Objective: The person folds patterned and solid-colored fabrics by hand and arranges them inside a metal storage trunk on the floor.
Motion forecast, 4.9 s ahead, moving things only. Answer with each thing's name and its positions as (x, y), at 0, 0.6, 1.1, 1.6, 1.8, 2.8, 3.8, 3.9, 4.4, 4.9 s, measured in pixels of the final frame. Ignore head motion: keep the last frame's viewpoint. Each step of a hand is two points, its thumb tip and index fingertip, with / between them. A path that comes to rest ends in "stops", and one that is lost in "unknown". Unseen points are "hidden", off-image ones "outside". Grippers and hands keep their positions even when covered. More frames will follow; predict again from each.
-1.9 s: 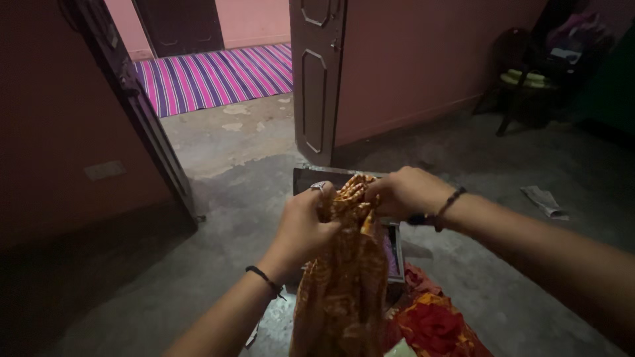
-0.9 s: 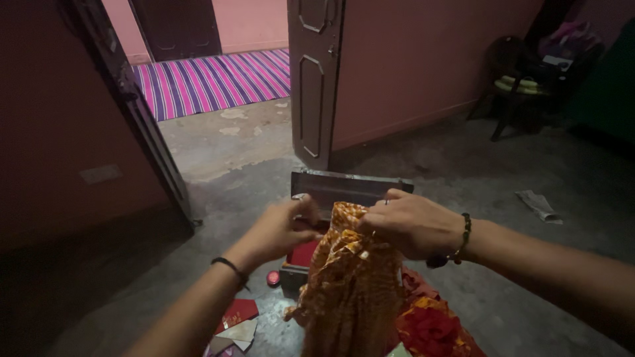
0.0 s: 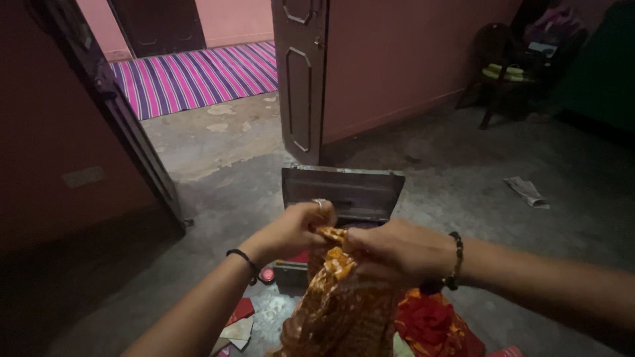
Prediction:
mustard-yellow garment with white dot pattern: (342, 302) (340, 299) (345, 289) (343, 292) (334, 296) (338, 286) (317, 340) (321, 349) outside (264, 311)
left hand: (329, 242)/(329, 229) (342, 217)/(338, 215) (344, 216)/(345, 218) (331, 230)/(337, 213) (323, 228)/(328, 207) (299, 306)/(306, 261) outside outside outside (227, 308)/(228, 300)
right hand: (358, 278)/(366, 257) (348, 247)/(349, 230) (366, 226)/(364, 217) (352, 218)/(337, 191) (351, 225)/(348, 215) (342, 201)/(336, 186) (325, 236)/(318, 214) (320, 250)/(310, 224) (340, 273)/(338, 247) (301, 249)/(311, 230)

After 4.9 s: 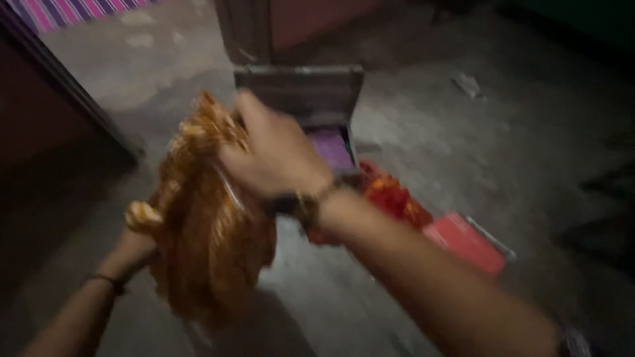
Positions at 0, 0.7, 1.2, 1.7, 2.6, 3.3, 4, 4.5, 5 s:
mustard-yellow garment with white dot pattern: (208, 223) (312, 256) (354, 270) (361, 285) (342, 292) (318, 292) (316, 283) (312, 278) (311, 282)
left hand: (175, 230)/(175, 223) (264, 241)/(264, 227) (347, 254)/(356, 225) (361, 289)/(359, 263) (323, 293)/(326, 271) (271, 291)/(272, 268) (262, 270)/(265, 244) (267, 249)/(268, 239) (265, 254)/(262, 250)
right hand: (224, 143)/(235, 122) (364, 204)/(373, 195) (471, 232)/(478, 231) (487, 268)/(493, 261) (435, 261)/(442, 253) (323, 285)/(317, 272) (306, 275)/(304, 257) (312, 266)/(310, 239) (314, 253)/(314, 245)

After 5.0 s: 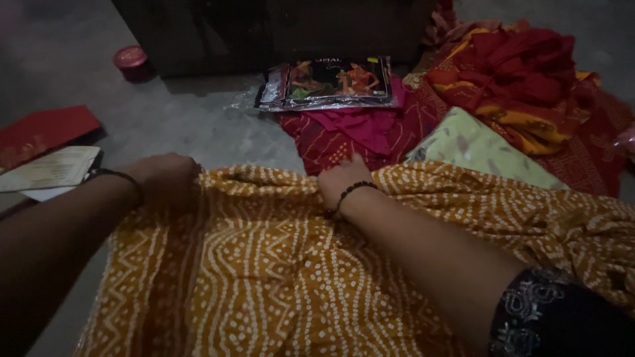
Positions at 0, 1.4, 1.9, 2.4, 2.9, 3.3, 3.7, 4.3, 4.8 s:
mustard-yellow garment with white dot pattern: (327, 268) (371, 317) (373, 323) outside (379, 334) (433, 338) (555, 340) (634, 339) (594, 352)
left hand: (193, 198)/(190, 191) outside/(168, 319) outside/(176, 326) (309, 350)/(314, 257) (552, 319)/(556, 211) (542, 279)/(492, 251) (598, 260)/(546, 259) outside/(634, 272) (618, 311)/(579, 302)
right hand: (331, 196)/(329, 178) outside/(307, 347) outside (459, 338)/(407, 316) outside outside outside outside outside

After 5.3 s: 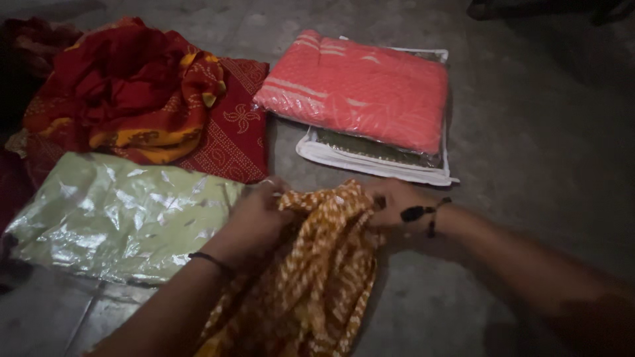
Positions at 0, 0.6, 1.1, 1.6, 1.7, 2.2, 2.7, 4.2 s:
mustard-yellow garment with white dot pattern: (293, 283) (250, 314) outside outside outside outside outside outside
left hand: (297, 212)/(292, 200) (233, 321)/(226, 259) outside/(207, 345) outside outside outside outside outside
right hand: (368, 223)/(355, 213) (371, 218)/(359, 193) (374, 222)/(355, 204) (378, 234)/(370, 228) (378, 242)/(368, 237) (385, 266)/(367, 254) (382, 233)/(388, 227) outside/(181, 314)

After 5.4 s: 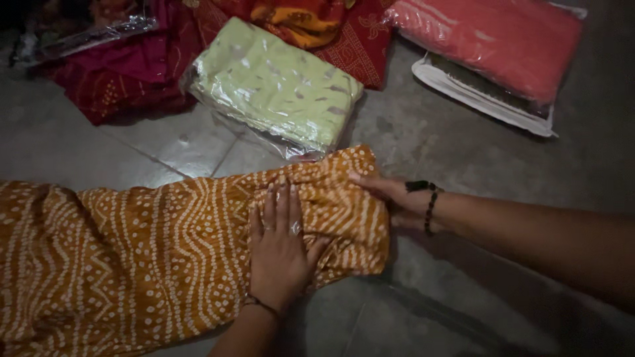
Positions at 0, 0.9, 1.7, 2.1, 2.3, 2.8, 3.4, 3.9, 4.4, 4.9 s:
mustard-yellow garment with white dot pattern: (193, 253) (38, 273) outside outside (9, 282) (57, 271) (51, 250) (68, 222) (152, 241) (150, 256)
left hand: (327, 235)/(288, 191) (79, 234)/(95, 260) (93, 249)/(78, 217) (104, 245)/(89, 215) (106, 243)/(90, 214) outside outside (12, 278)/(12, 225) (208, 292)/(202, 258) (174, 218)/(145, 172)
right hand: (355, 176)/(341, 191) (187, 253)/(167, 187) (122, 292)/(91, 231) (128, 268)/(106, 235) (133, 269)/(109, 235) (75, 300)/(53, 260) (68, 295)/(50, 261) (155, 135)/(81, 174) (240, 170)/(211, 187) (244, 161)/(227, 178)

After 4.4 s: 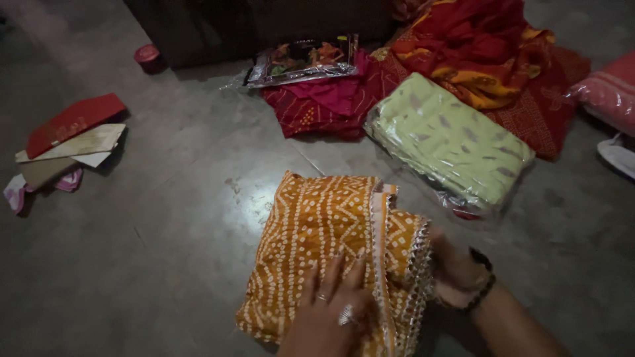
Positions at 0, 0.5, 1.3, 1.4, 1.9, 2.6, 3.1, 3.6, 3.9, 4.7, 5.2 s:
mustard-yellow garment with white dot pattern: (332, 263) (328, 275) (328, 275) (320, 269) (218, 182) (12, 168) outside (47, 40) outside outside outside
left hand: (367, 328)/(368, 293) (368, 250)/(355, 205) (359, 245)/(343, 203) (353, 237)/(334, 194) (139, 142)/(185, 181) outside/(26, 188) outside outside outside outside outside
right hand: (434, 226)/(387, 230) (428, 217)/(392, 226) (384, 258)/(367, 260) (369, 256)/(361, 250) (245, 217)/(255, 140) (16, 218)/outside outside outside/(36, 26) outside/(153, 3) outside outside

